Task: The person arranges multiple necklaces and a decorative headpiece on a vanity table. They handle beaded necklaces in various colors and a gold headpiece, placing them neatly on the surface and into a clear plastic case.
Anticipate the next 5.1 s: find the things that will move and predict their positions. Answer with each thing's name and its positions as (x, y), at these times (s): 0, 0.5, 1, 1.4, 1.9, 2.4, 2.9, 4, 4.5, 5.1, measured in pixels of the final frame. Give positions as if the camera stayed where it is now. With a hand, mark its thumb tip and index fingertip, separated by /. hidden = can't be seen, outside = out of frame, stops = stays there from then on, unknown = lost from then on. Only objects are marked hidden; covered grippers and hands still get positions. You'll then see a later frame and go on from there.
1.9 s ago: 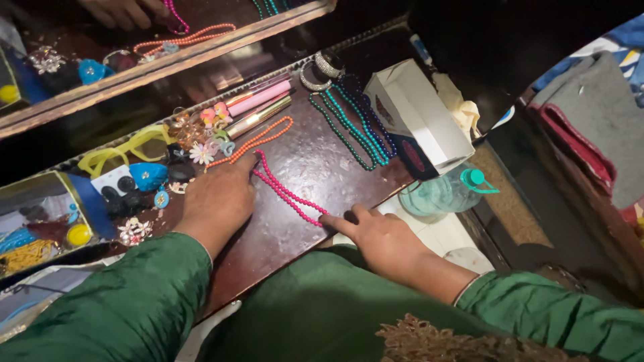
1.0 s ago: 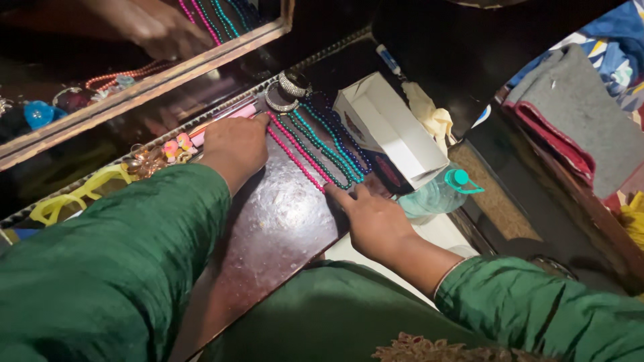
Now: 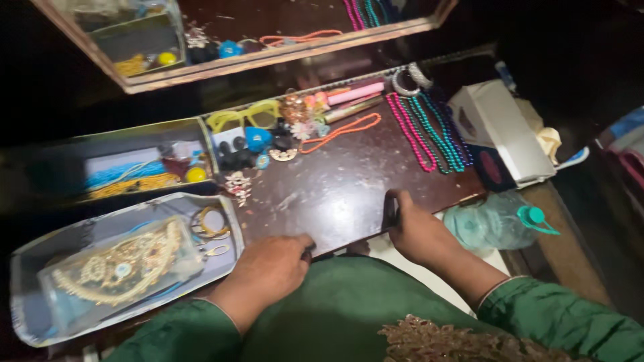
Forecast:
small dark metal bracelet: hidden hidden hidden hidden (141, 158) (313, 204) (339, 206) (314, 219) (324, 217) (343, 210)
left hand: (303, 260)/(308, 247) (173, 193)/(170, 181) (141, 199)/(126, 195) (131, 195)/(120, 186) (139, 155)/(137, 157) (291, 200)/(302, 202) (306, 215)/(323, 224) (293, 211)/(308, 212) (311, 211)/(321, 213) (323, 194)/(328, 186)
right hand: (395, 226)/(394, 195) (334, 257)/(333, 209) (330, 254)/(327, 208) (329, 256)/(325, 210) (323, 256)/(323, 210) (326, 198)/(309, 204) (350, 200)/(332, 202) (327, 227)/(317, 243) (331, 223)/(325, 238) (359, 226)/(352, 219)

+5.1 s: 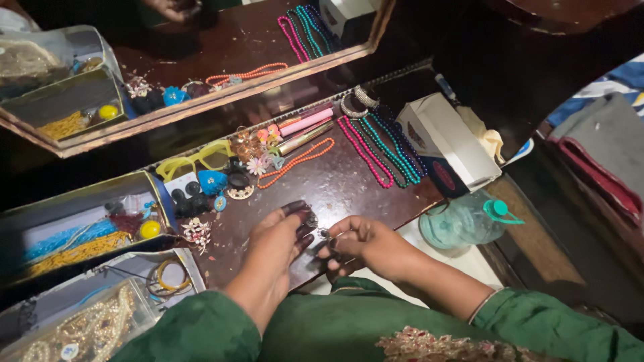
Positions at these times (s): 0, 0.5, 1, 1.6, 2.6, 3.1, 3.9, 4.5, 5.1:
small dark metal bracelet: (321, 230) (341, 216) (336, 211) (355, 166) (344, 144) stops
yellow bead necklace with pendant: (82, 251) (82, 251) (82, 251) (82, 251) (82, 251) (82, 251) (122, 230) (97, 241) (84, 244)
left hand: (299, 216)/(304, 208) (324, 203)/(314, 192) (316, 226)/(314, 207) (359, 192)/(353, 163) (349, 164)/(355, 137) (159, 230)/(135, 194) (118, 232)/(94, 236) (74, 216)/(81, 230) (70, 221)/(49, 223)
right hand: (338, 244)/(331, 238) (361, 223)/(360, 217) (388, 232)/(358, 216) (412, 201)/(377, 175) (398, 233)/(371, 187) (346, 256)/(335, 202) (327, 265)/(318, 211) (328, 261)/(315, 211) (331, 258)/(315, 211)

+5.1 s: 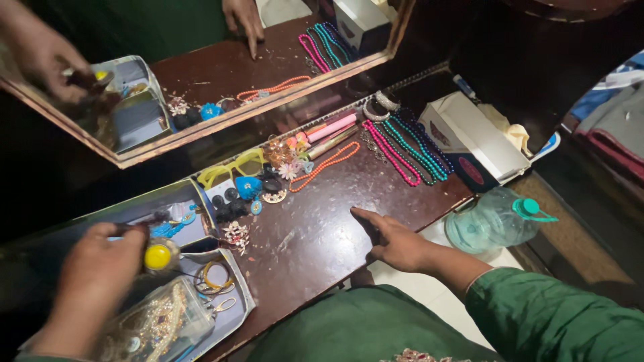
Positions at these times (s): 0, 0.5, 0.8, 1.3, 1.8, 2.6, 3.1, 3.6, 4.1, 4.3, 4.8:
yellow bead necklace with pendant: (146, 251) (223, 253) (213, 246) (228, 249) (255, 239) (348, 247) (347, 228) (341, 216) (343, 210) (338, 199) (324, 188)
left hand: (134, 230)/(115, 234) (228, 230)/(202, 215) (235, 246)/(191, 228) (200, 236)/(232, 221) (179, 238)/(197, 221) (292, 253)/(301, 265) (287, 240)/(290, 239) (310, 268)/(285, 239) (337, 284)/(295, 238) (331, 274)/(287, 232) (318, 251)/(271, 220)
right hand: (374, 253)/(353, 208) (263, 242)/(261, 252) (254, 250)/(257, 254) (284, 255)/(279, 258) (350, 216)/(339, 220) (426, 233)/(419, 224) (417, 206)/(417, 195) (416, 190)/(409, 172) (430, 224)/(395, 189) (420, 216)/(387, 180) (405, 201)/(368, 164)

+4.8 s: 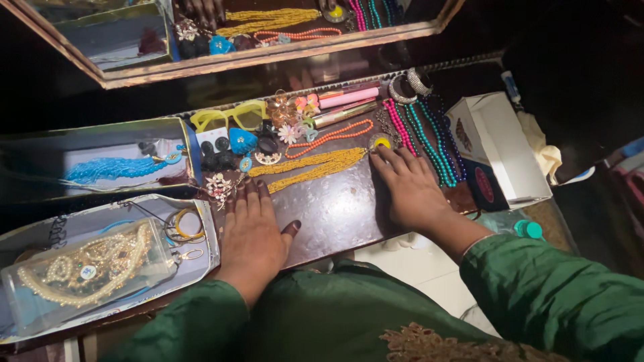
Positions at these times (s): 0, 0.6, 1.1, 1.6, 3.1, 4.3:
blue multi-strand bead necklace: (114, 168) (114, 168) (114, 168) (151, 160) (261, 213) (338, 217)
left hand: (295, 225)/(258, 181) (312, 230)/(284, 180) (196, 157)/(193, 140) (160, 170)/(139, 146) (288, 212)/(294, 168) (280, 207)/(263, 239)
right hand: (400, 204)/(375, 154) (384, 223)/(359, 173) (371, 237)/(351, 187) (354, 244)/(344, 194) (312, 190)/(299, 189) (425, 203)/(420, 213)

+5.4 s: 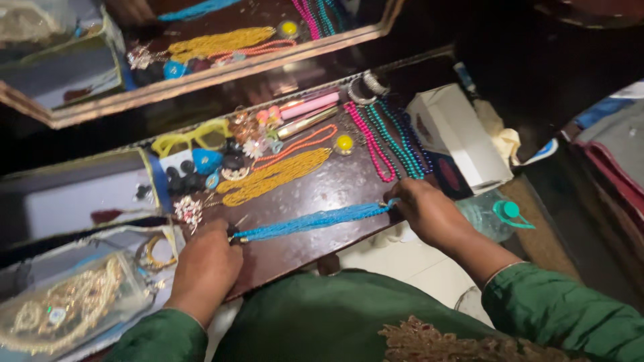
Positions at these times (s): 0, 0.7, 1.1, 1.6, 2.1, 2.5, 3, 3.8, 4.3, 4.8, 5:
blue multi-strand bead necklace: (314, 220) (307, 238) (306, 245) (283, 241) (302, 241) (288, 232) (293, 231) (290, 212) (287, 213) (290, 216) (281, 215)
left hand: (230, 245)/(225, 237) (273, 303)/(245, 262) (232, 307)/(220, 278) (171, 274)/(181, 258) (199, 281)/(188, 273) (202, 274)/(191, 251) (280, 286)/(232, 257) (279, 258)/(220, 237) (270, 267)/(216, 241) (278, 266)/(225, 238) (288, 269)/(237, 242)
right hand: (399, 206)/(395, 196) (404, 232)/(369, 210) (381, 216)/(363, 196) (376, 206)/(364, 196) (380, 193)/(375, 189) (362, 195)/(361, 181) (373, 237)/(361, 200) (356, 223)/(352, 182) (358, 228)/(355, 185) (363, 226)/(356, 187) (362, 232)/(351, 194)

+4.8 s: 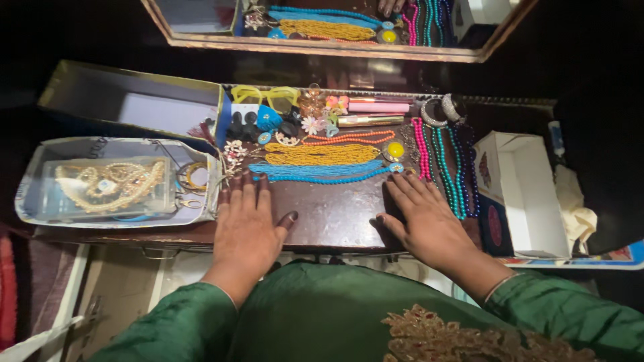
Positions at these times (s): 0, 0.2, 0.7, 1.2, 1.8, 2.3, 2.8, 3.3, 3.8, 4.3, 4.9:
clear plastic case with gold jewelry: (109, 187) (109, 187) (109, 187) (128, 186) (102, 177) (144, 162) (165, 129) (175, 149) (136, 141) (141, 153) (156, 141)
left hand: (293, 216)/(260, 172) (300, 222)/(268, 180) (291, 225)/(263, 184) (119, 189)/(77, 177) (69, 165)/(96, 171) (132, 174)/(172, 145) (203, 173)/(239, 140) (223, 197)/(252, 175) (237, 183)/(259, 159) (235, 200)/(255, 174) (213, 189)/(226, 183)
right hand: (383, 218)/(392, 181) (380, 222)/(385, 185) (364, 227)/(368, 194) (284, 212)/(282, 192) (254, 213)/(258, 197) (260, 163)/(257, 162) (291, 151)/(308, 135) (264, 214)/(294, 172) (162, 178)/(192, 136) (164, 180)/(179, 149) (229, 182)/(246, 143)

